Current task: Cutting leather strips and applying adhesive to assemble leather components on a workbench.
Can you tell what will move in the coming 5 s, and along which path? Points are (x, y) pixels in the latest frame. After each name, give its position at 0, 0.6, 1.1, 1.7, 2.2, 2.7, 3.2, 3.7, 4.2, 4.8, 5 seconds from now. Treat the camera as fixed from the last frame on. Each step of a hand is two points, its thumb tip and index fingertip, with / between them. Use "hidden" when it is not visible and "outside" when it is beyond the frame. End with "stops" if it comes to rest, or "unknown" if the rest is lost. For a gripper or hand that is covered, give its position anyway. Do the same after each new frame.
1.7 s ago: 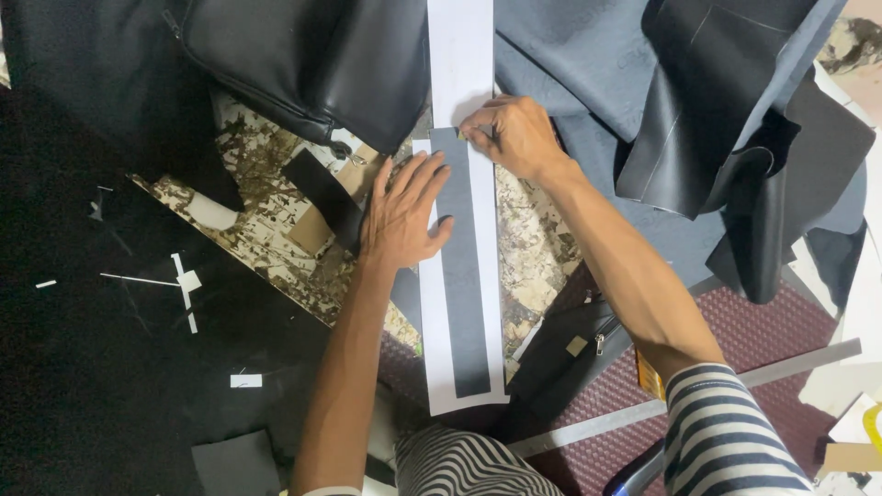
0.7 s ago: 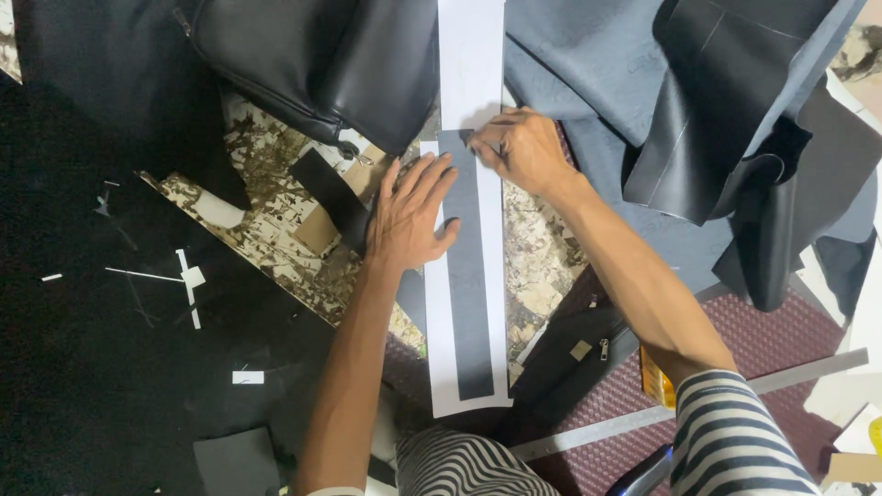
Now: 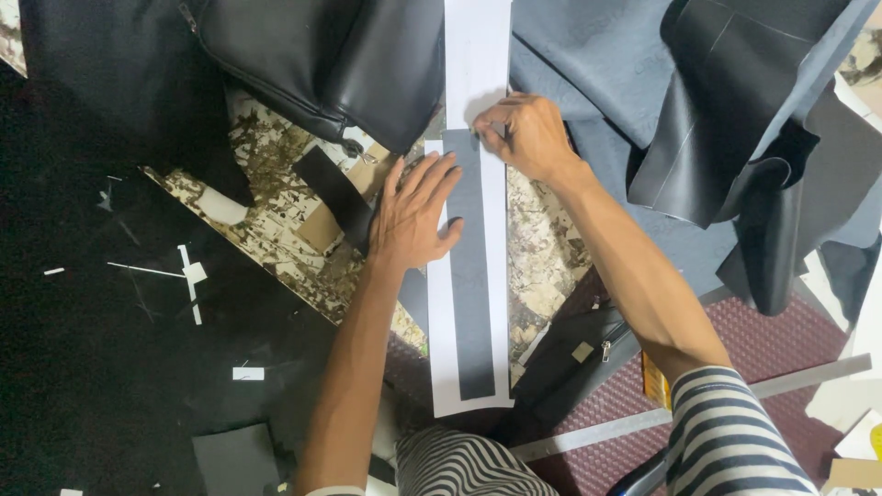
small glue applicator stick: (480, 130) (480, 152) (483, 150) (749, 395) (707, 400) (660, 353) (485, 180) (480, 184) (484, 188) (482, 199) (483, 191)
left hand: (459, 219)/(460, 172) (460, 220)/(460, 172) (460, 222)/(460, 172) (461, 223)/(466, 181) (462, 231)/(464, 185) (453, 238)/(462, 182) stops
right hand: (486, 130)/(480, 129) (478, 156)/(478, 159) (478, 149)/(483, 155) (740, 389)/(743, 389) (695, 404)/(721, 403) (649, 354)/(663, 347) (491, 184)/(497, 151) (489, 182)/(486, 151) (489, 190)/(484, 154) (489, 202)/(486, 170) (488, 193)/(486, 166)

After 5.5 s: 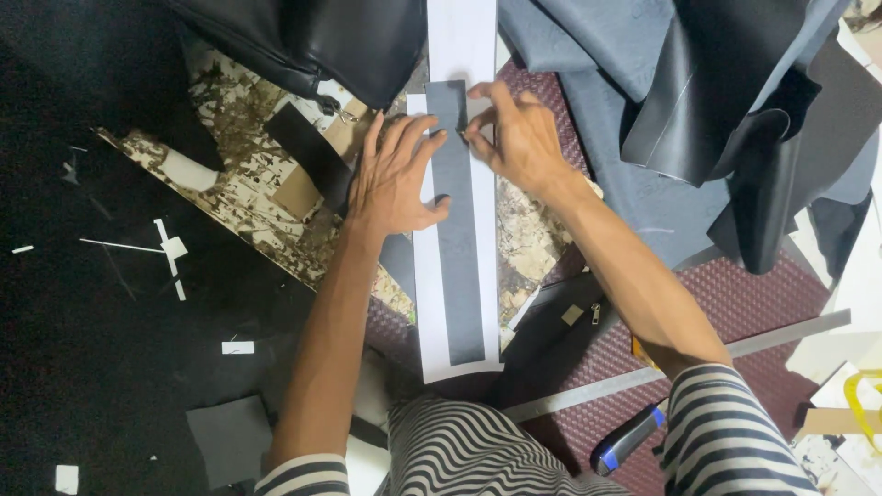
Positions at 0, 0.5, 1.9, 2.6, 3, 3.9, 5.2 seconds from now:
small glue applicator stick: (469, 134) (714, 340) (481, 174) (473, 139) (472, 162) (678, 337) (478, 204)
left hand: (443, 198)/(444, 137) (442, 194)/(448, 132) (454, 241)/(441, 169) (454, 242)/(441, 169) (452, 242)/(439, 170) (449, 238)/(450, 216) (460, 275)/(448, 215)
right hand: (474, 137)/(472, 103) (698, 327)/(741, 328) (485, 175)/(505, 166) (482, 140)/(484, 130) (474, 169)/(482, 151) (665, 340)/(692, 338) (481, 202)/(492, 196)

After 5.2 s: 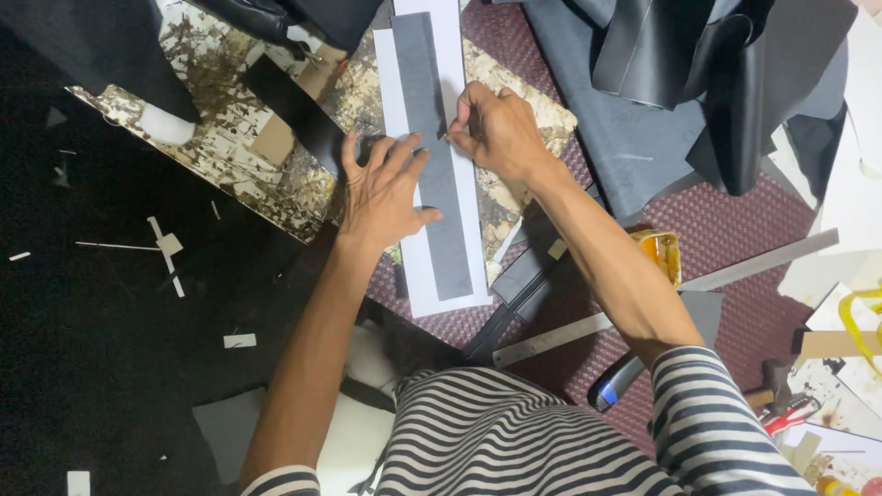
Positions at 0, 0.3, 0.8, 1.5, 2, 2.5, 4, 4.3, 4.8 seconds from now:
small glue applicator stick: (451, 134) (450, 134) (449, 149) (642, 201) (681, 285) (523, 222) (451, 126) (575, 204) (678, 281)
left hand: (441, 213)/(424, 153) (441, 213)/(425, 153) (439, 213)/(424, 154) (438, 213)/(424, 152) (438, 212)/(431, 182) (444, 240)/(431, 183) (445, 242)/(431, 184) (444, 242)/(431, 182) (445, 245)/(440, 217)
right hand: (454, 134)/(464, 122) (456, 134)/(461, 123) (453, 152)/(457, 136) (637, 204)/(670, 205) (672, 282)/(697, 282) (522, 228)/(559, 220) (455, 136)/(462, 119) (572, 210)/(600, 206) (670, 286)/(695, 282)

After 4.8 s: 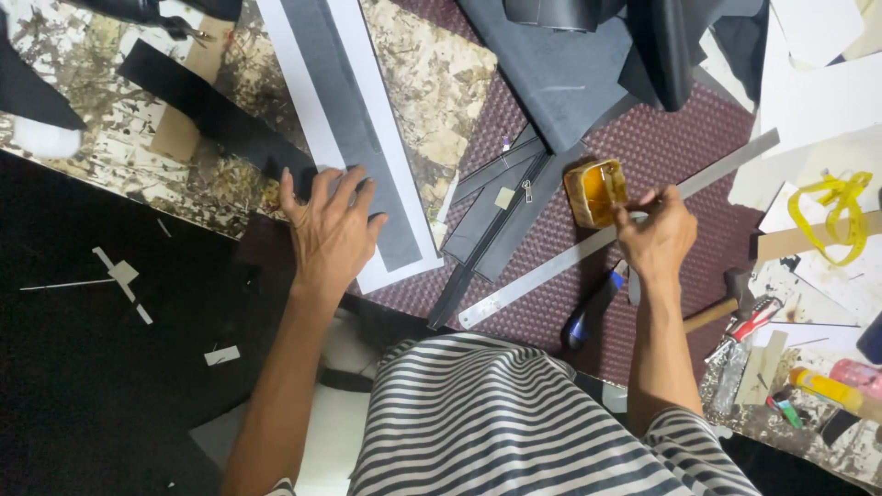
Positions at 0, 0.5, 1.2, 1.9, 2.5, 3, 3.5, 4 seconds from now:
small glue applicator stick: (627, 208) (450, 200) (391, 172) (378, 136) (614, 188) (548, 252) (407, 213) (395, 188)
left hand: (383, 217)/(370, 188) (391, 232)/(370, 186) (391, 232)/(368, 185) (393, 233)/(369, 187) (390, 232)/(375, 197) (396, 241)/(377, 201) stops
right hand: (620, 215)/(643, 206) (445, 208)/(472, 194) (394, 176)/(398, 161) (386, 141)/(387, 133) (609, 194)/(631, 186) (543, 256)/(576, 245) (409, 219)/(421, 204) (397, 195)/(405, 187)

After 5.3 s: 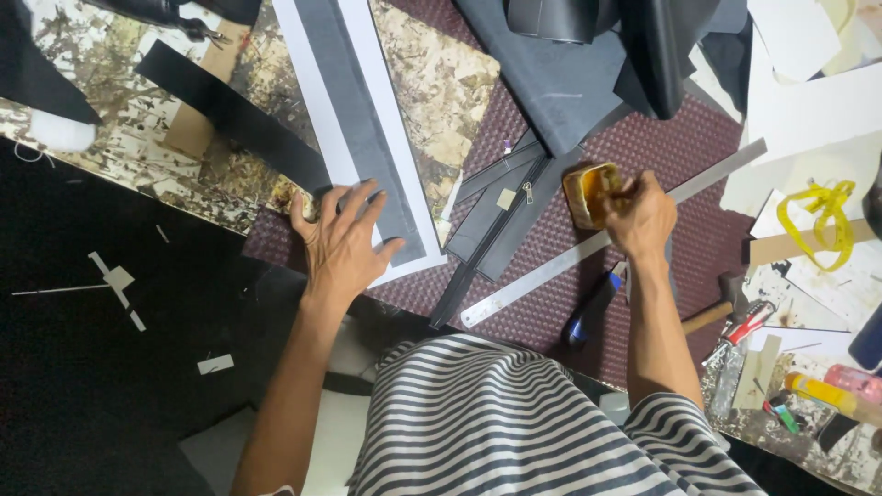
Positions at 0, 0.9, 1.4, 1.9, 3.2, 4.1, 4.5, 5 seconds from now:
grey leather strip: (357, 124) (357, 124) (357, 124) (357, 124) (357, 124) (357, 124) (363, 131) (373, 137)
small glue applicator stick: (613, 194) (418, 243) (423, 250) (428, 229) (406, 201) (490, 235) (490, 247) (490, 221)
left hand: (397, 240)/(380, 200) (398, 241)/(380, 199) (399, 241)/(380, 198) (399, 240)/(380, 198) (399, 240)/(380, 198) (367, 151)/(351, 129) (332, 80)/(303, 44) (340, 73)/(326, 62)
right hand: (607, 204)/(630, 195) (420, 245)/(430, 235) (424, 249)/(434, 244) (429, 240)/(439, 234) (408, 209)/(413, 197) (487, 239)/(518, 233) (488, 252)/(518, 250) (487, 226)/(520, 228)

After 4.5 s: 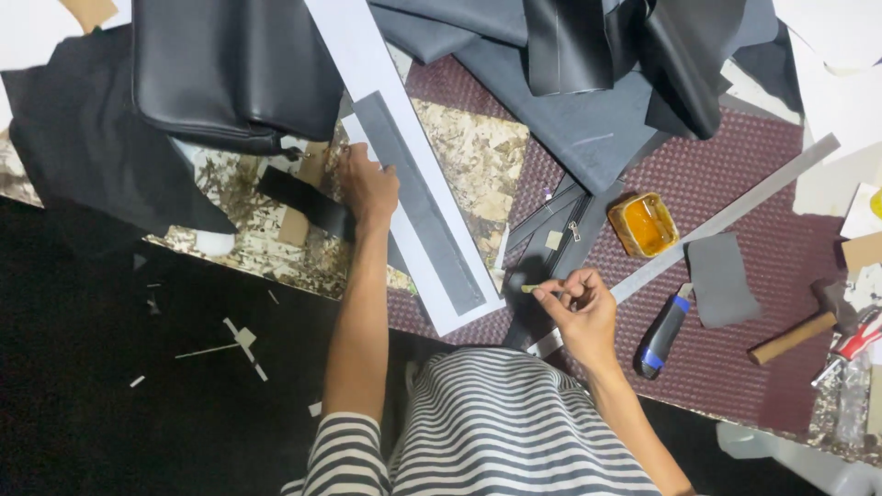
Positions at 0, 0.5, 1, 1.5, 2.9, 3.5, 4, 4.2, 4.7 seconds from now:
grey leather strip: (419, 204) (427, 206) (397, 168) (393, 137) (521, 100) (510, 105) stops
small glue applicator stick: (537, 289) (533, 268) (556, 264) (580, 241) (639, 258) (599, 239) (609, 257) (594, 255) (594, 248)
black leather strip: (331, 216) (331, 216) (331, 216) (331, 216) (331, 216) (324, 213) (336, 225) (365, 240) (286, 113)
long white paper strip: (401, 131) (411, 144) (396, 110) (377, 127) stops
left hand: (391, 170)/(366, 148) (397, 162)/(385, 154) (374, 149)/(380, 145) (391, 166)/(373, 112) (447, 120)/(423, 85) (321, 231)/(295, 226) (355, 250)/(317, 230) (368, 262)/(341, 236) (326, 178)/(233, 149)
right hand: (536, 294)/(564, 289) (532, 272)/(562, 270) (557, 266)/(584, 270) (588, 245)/(610, 250) (646, 265)/(667, 273) (603, 241)/(629, 247) (615, 261)/(638, 268) (600, 258)/(625, 262) (603, 249)/(629, 254)

